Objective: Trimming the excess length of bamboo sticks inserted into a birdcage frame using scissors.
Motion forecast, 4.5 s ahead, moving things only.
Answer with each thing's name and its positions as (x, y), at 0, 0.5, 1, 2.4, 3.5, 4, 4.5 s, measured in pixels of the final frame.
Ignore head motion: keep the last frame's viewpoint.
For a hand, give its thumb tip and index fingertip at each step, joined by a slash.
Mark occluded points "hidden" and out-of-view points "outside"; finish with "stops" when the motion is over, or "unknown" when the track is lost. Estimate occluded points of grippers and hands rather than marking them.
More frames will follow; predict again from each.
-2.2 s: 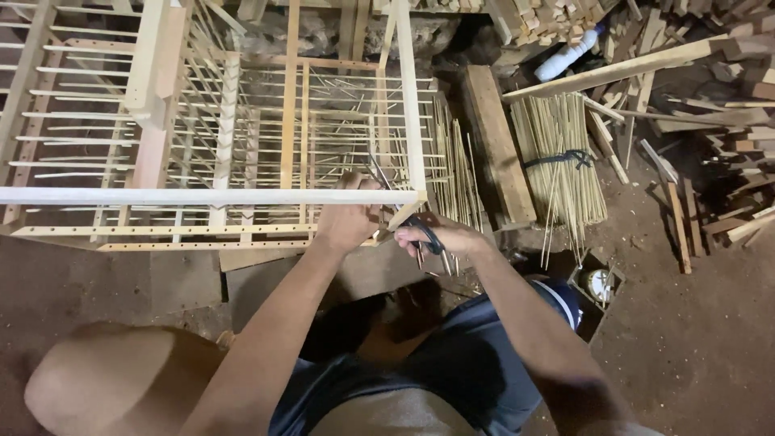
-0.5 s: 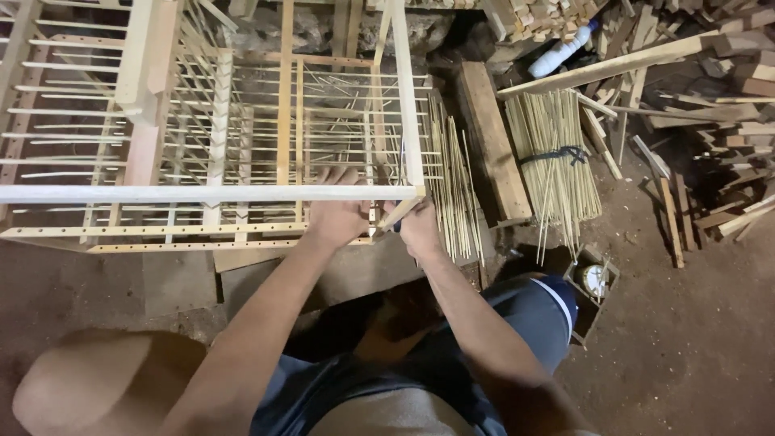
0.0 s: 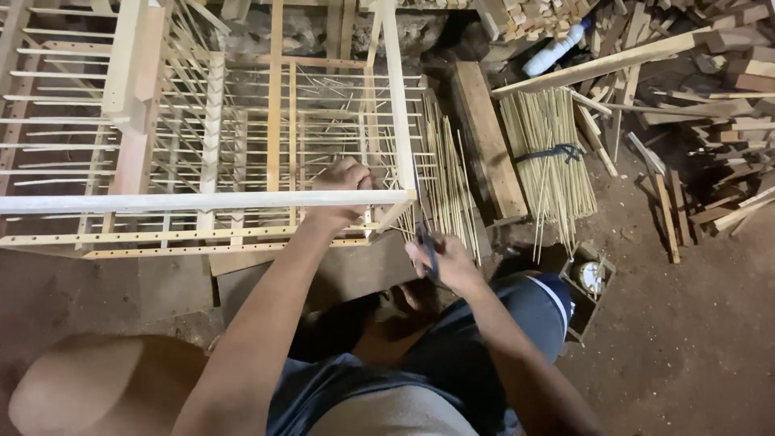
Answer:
dark-handled scissors: (423, 228) (396, 197) (395, 204) (391, 202) (396, 189) (392, 183) (389, 177)
left hand: (369, 181)/(360, 189) (369, 177)/(363, 180) (363, 178)/(349, 188) (368, 178)/(365, 167) (355, 160)/(350, 165) (332, 161)/(332, 172) (364, 159)/(355, 159)
right hand: (406, 243)/(414, 257) (397, 215)/(393, 226) (387, 215)/(389, 208) (378, 208)/(385, 207) (413, 198)/(396, 195) (378, 204)/(386, 194) (373, 204)/(387, 200)

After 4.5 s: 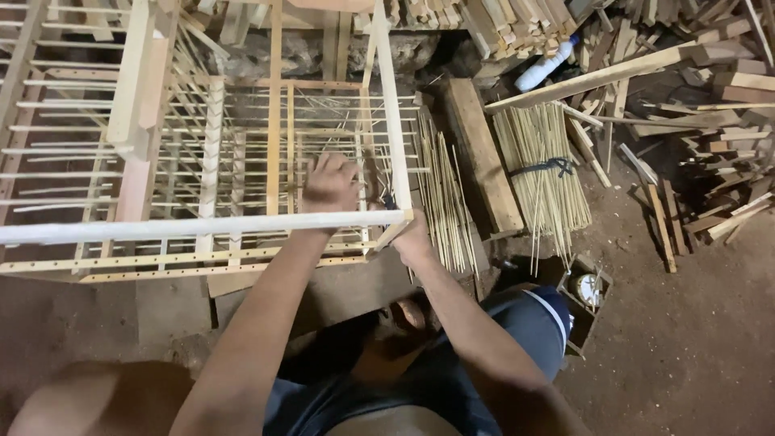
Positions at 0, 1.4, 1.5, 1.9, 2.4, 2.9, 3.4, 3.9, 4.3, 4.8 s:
dark-handled scissors: (387, 196) (378, 211) (377, 209) (376, 203) (378, 205) (410, 239) (368, 164) (375, 183) stops
left hand: (362, 179)/(354, 179) (354, 177)/(349, 182) (353, 178)/(346, 183) (351, 185)/(341, 191) (358, 175)/(356, 164) (358, 162)/(353, 163) (355, 161)/(352, 159) (352, 162)/(345, 166) (348, 162)/(342, 165) (346, 173)/(341, 175)
right hand: (372, 223)/(386, 219) (370, 213)/(387, 229) (362, 213)/(385, 228) (358, 209)/(368, 222) (362, 208)/(373, 223) (395, 239)/(395, 253) (381, 181)/(368, 192) (353, 196)/(370, 208) (360, 190)/(375, 201) (355, 186)/(370, 200)

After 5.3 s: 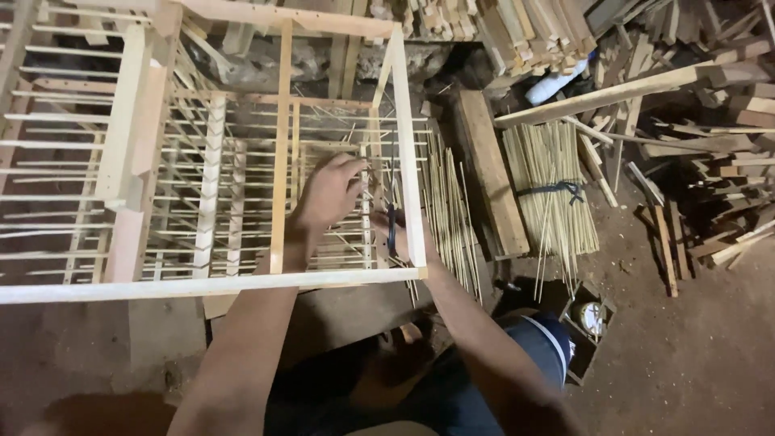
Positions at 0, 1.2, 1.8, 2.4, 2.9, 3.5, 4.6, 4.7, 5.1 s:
dark-handled scissors: (391, 208) (388, 192) (389, 197) (388, 196) (394, 208) (390, 187) stops
left hand: (363, 182)/(363, 167) (366, 171)/(361, 172) (358, 172)/(352, 176) (358, 177)/(350, 180) (368, 165)/(367, 161) (370, 164)/(366, 163) (361, 160)/(355, 158) (361, 162)/(356, 161) (355, 166)/(354, 162)
right hand: (386, 214)/(384, 215) (383, 201)/(393, 214) (365, 208)/(380, 222) (363, 204)/(375, 211) (408, 207)/(400, 213) (393, 192)/(390, 218) (361, 199)/(373, 211) stops

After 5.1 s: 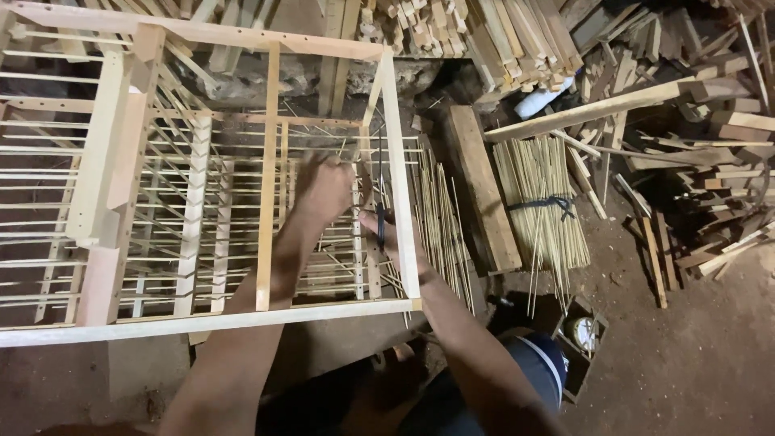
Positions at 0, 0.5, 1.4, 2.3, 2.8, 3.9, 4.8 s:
dark-handled scissors: (380, 206) (398, 234) (388, 211) (391, 205) (396, 205) (383, 194) (381, 191)
left hand: (346, 182)/(345, 178) (359, 165)/(357, 163) (354, 166)/(351, 166) (356, 159)/(355, 150) (360, 155)/(356, 155) (355, 146)/(349, 147) (357, 151)/(356, 140)
right hand: (347, 215)/(366, 227) (397, 242)/(393, 247) (383, 223)/(382, 215) (369, 219)/(385, 227) (426, 222)/(390, 241) (368, 213)/(365, 205) (368, 220)/(378, 223)

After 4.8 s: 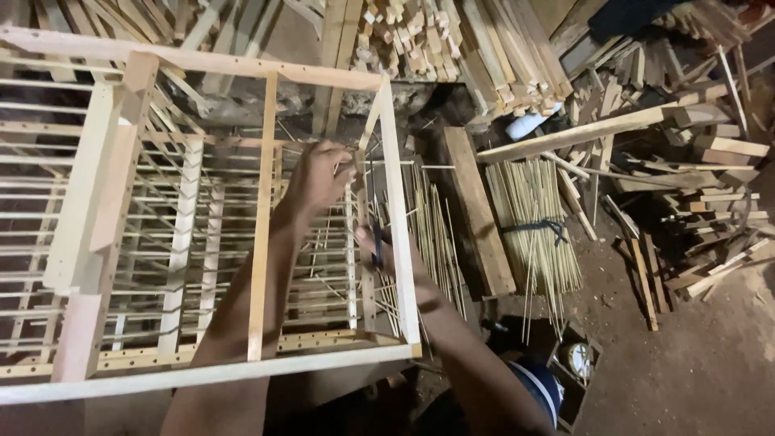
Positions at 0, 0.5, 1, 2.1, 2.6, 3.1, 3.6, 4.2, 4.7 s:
dark-handled scissors: (375, 223) (395, 237) (378, 185) (374, 213) (382, 217) (401, 299) (390, 297) (407, 366) (407, 366)
left hand: (349, 174)/(348, 163) (356, 166)/(350, 168) (356, 166)/(350, 165) (342, 166)/(336, 163) (336, 157)/(329, 156) (395, 357)/(393, 355) (387, 333)/(385, 319) (434, 336)/(427, 333) (481, 427)/(476, 413)
right hand: (362, 253)/(372, 255) (396, 239)/(384, 255) (377, 193)/(380, 211) (378, 233)/(365, 212) (392, 254)/(384, 228) (401, 319)/(405, 335) (413, 318)/(411, 323) (450, 318)/(443, 314) (546, 288)/(540, 288)

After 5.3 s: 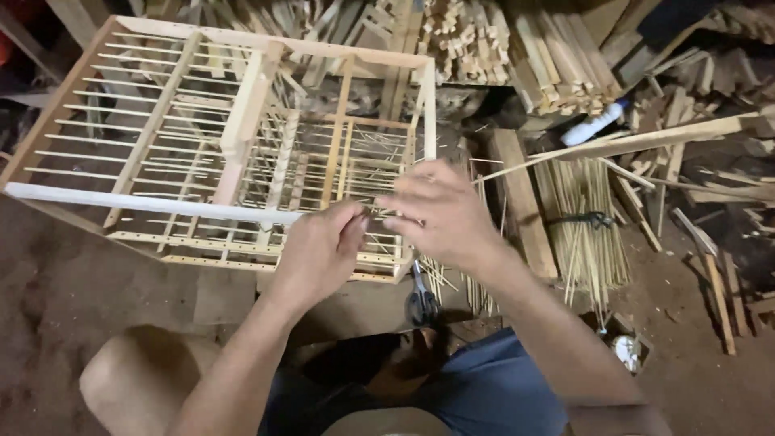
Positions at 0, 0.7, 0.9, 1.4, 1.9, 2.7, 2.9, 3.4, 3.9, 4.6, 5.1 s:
long thin bamboo stick: (472, 182) (466, 221) (457, 221) (427, 224) (399, 220) (381, 215) (389, 218) (322, 193) stops
long thin bamboo stick: hidden hidden hidden hidden hidden hidden hidden hidden hidden (601, 201) (423, 180)
left hand: (362, 222)/(363, 231) (312, 199)/(317, 198) (312, 200)/(317, 199) (227, 182)/(204, 166) (212, 185)/(213, 168) (209, 185)/(209, 165) (222, 185)/(221, 165) (466, 264)/(465, 258) (461, 276)/(453, 274) (480, 261)/(469, 279) (227, 148)/(217, 136)
right hand: (384, 217)/(388, 199) (363, 203)/(382, 215) (359, 201)/(383, 218) (369, 210)/(368, 220) (293, 204)/(308, 206) (261, 197)/(276, 205) (265, 196)/(274, 203) (517, 192)/(514, 186) (483, 264)/(483, 270) (504, 264)/(502, 243) (366, 175)/(371, 178)

